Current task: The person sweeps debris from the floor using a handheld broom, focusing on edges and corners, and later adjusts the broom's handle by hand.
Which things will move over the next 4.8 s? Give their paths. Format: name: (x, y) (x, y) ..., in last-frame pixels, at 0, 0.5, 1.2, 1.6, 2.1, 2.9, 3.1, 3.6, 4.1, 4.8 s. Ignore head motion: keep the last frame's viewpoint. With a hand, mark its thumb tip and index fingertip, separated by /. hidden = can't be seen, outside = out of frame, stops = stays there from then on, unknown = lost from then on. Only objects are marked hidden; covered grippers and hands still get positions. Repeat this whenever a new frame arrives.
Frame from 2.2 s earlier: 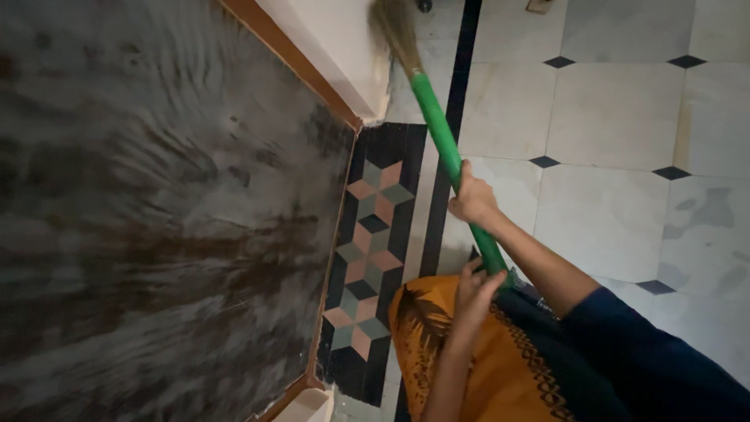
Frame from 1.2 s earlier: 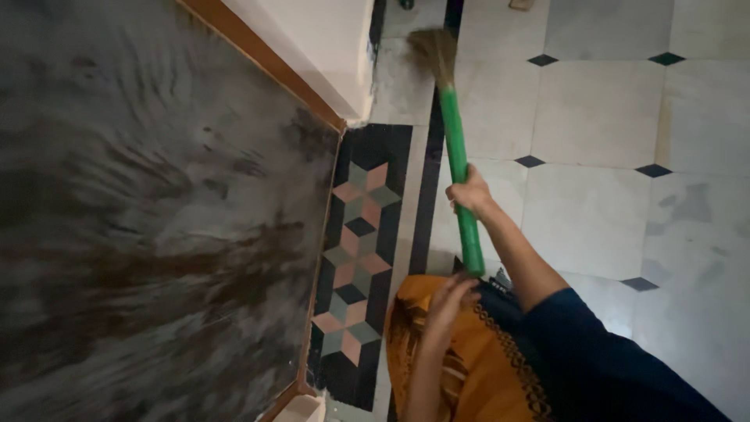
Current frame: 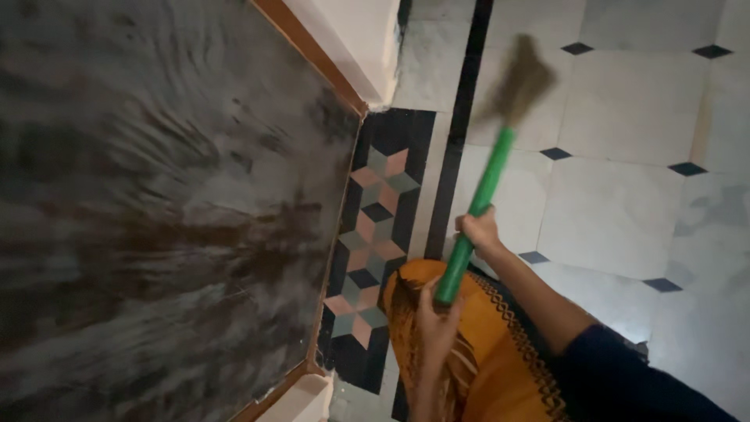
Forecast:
grass broom with green handle: (493, 172) (583, 203) (504, 222) (423, 192) (447, 285) (399, 331) (400, 313) (426, 189) (443, 297) (436, 322)
left hand: (460, 293)/(447, 276) (501, 315)/(496, 284) (418, 298)/(408, 287) (391, 281)/(377, 280) (389, 342)/(386, 337) outside (451, 392)/(442, 404) (472, 286)/(463, 279) (469, 394)/(464, 391) (437, 418)/(430, 410)
right hand: (464, 221)/(485, 207) (531, 238)/(553, 231) (468, 251)/(466, 237) (422, 222)/(410, 204) (424, 310)/(417, 287) (415, 359)/(393, 358) (421, 342)/(390, 343) (426, 225)/(415, 209) (467, 325)/(456, 305) (455, 350)/(442, 339)

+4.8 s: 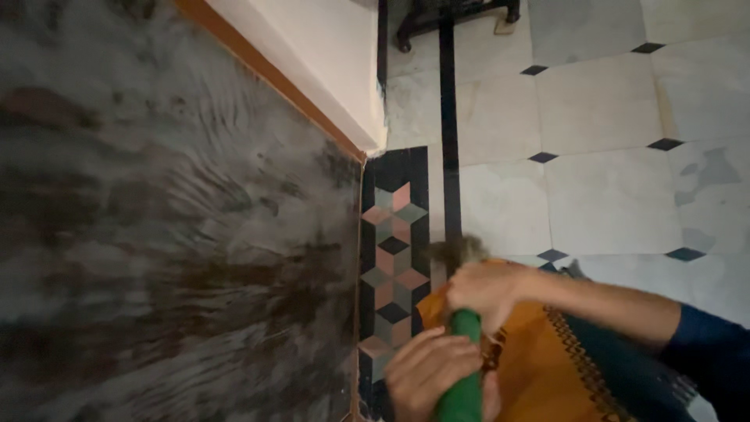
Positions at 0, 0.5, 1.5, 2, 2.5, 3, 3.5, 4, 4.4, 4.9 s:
grass broom with green handle: (465, 293) (540, 141) outside outside hidden hidden hidden hidden hidden hidden
left hand: (486, 360)/(478, 355) (527, 218)/(493, 192) outside outside unknown
right hand: (492, 327)/(477, 319) (534, 191)/(523, 173) outside unknown

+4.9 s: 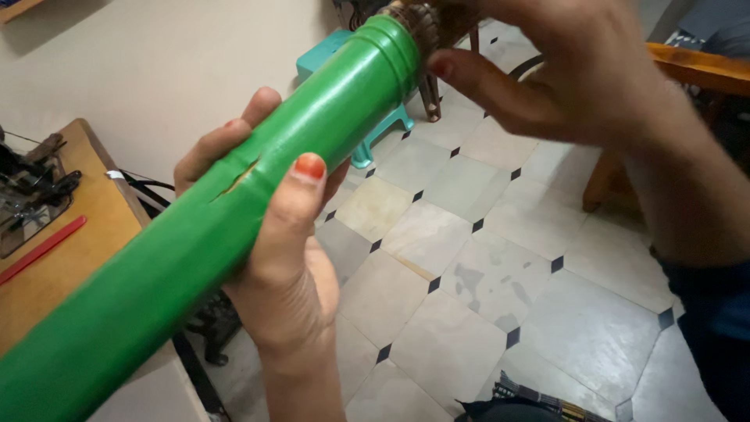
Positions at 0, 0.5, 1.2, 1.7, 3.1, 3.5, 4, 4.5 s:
grass broom with green handle: (223, 199) (203, 215) (200, 292) outside outside outside (366, 421) (531, 391)
left hand: (311, 170)/(240, 131) (281, 191)/(221, 143) (277, 251)/(216, 218) outside outside outside outside outside/(501, 420)
right hand: (447, 70)/(435, 17) (405, 108)/(377, 35) (377, 179)/(328, 123) (266, 403)/(206, 380) outside outside outside/(369, 420) (544, 412)/(534, 394)

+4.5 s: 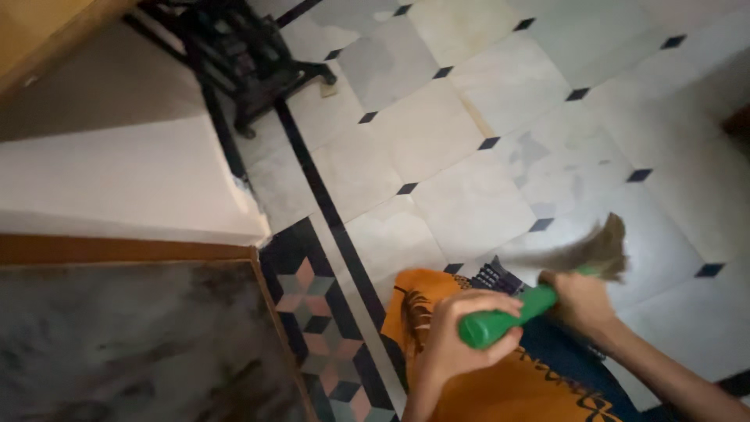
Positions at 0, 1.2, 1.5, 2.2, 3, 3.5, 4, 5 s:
grass broom with green handle: (553, 291) (573, 279) (489, 272) (606, 281) (540, 239) (675, 273) outside (637, 232)
left hand: (519, 330)/(522, 312) (538, 334)/(542, 317) (481, 342)/(485, 327) (585, 339)/(590, 316) (575, 341)/(578, 320) (641, 373)/(687, 358) (623, 330)/(626, 300) (603, 299)/(601, 280)
right hand: (543, 303)/(542, 287) (543, 301)/(545, 268) (471, 295)/(465, 266) (565, 295)/(577, 269) (510, 250)/(509, 225) (645, 291)/(636, 284) (695, 281)/(705, 290) (594, 298)/(636, 281)

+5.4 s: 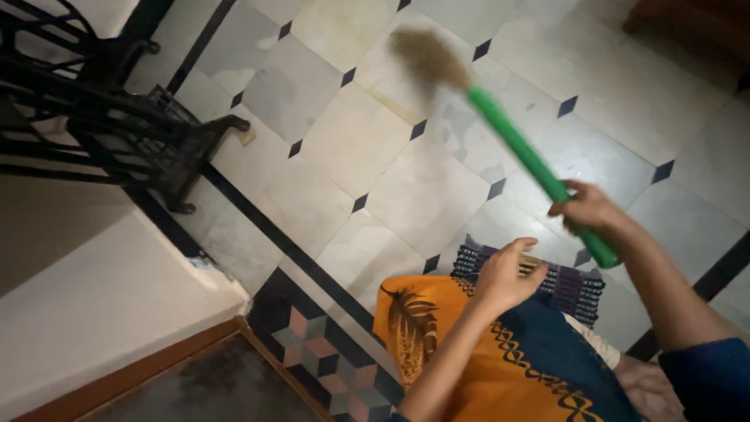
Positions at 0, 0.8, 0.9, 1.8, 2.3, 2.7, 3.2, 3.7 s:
grass broom with green handle: (510, 132) (385, 182) (363, 203) (424, 192) (438, 158) (531, 137) (371, 230) (538, 190)
left hand: (543, 265)/(532, 239) (458, 249)/(428, 232) (454, 258)/(424, 236) (454, 269)/(433, 251) (468, 279)/(452, 255) (486, 285)/(468, 255) (437, 254)/(412, 243) (524, 299)/(497, 240)
right hand: (551, 213)/(560, 185) (440, 234)/(430, 200) (431, 242)/(416, 212) (495, 260)/(482, 220) (474, 238)/(479, 204) (520, 206)/(544, 173) (446, 274)/(429, 241) (505, 234)/(525, 216)

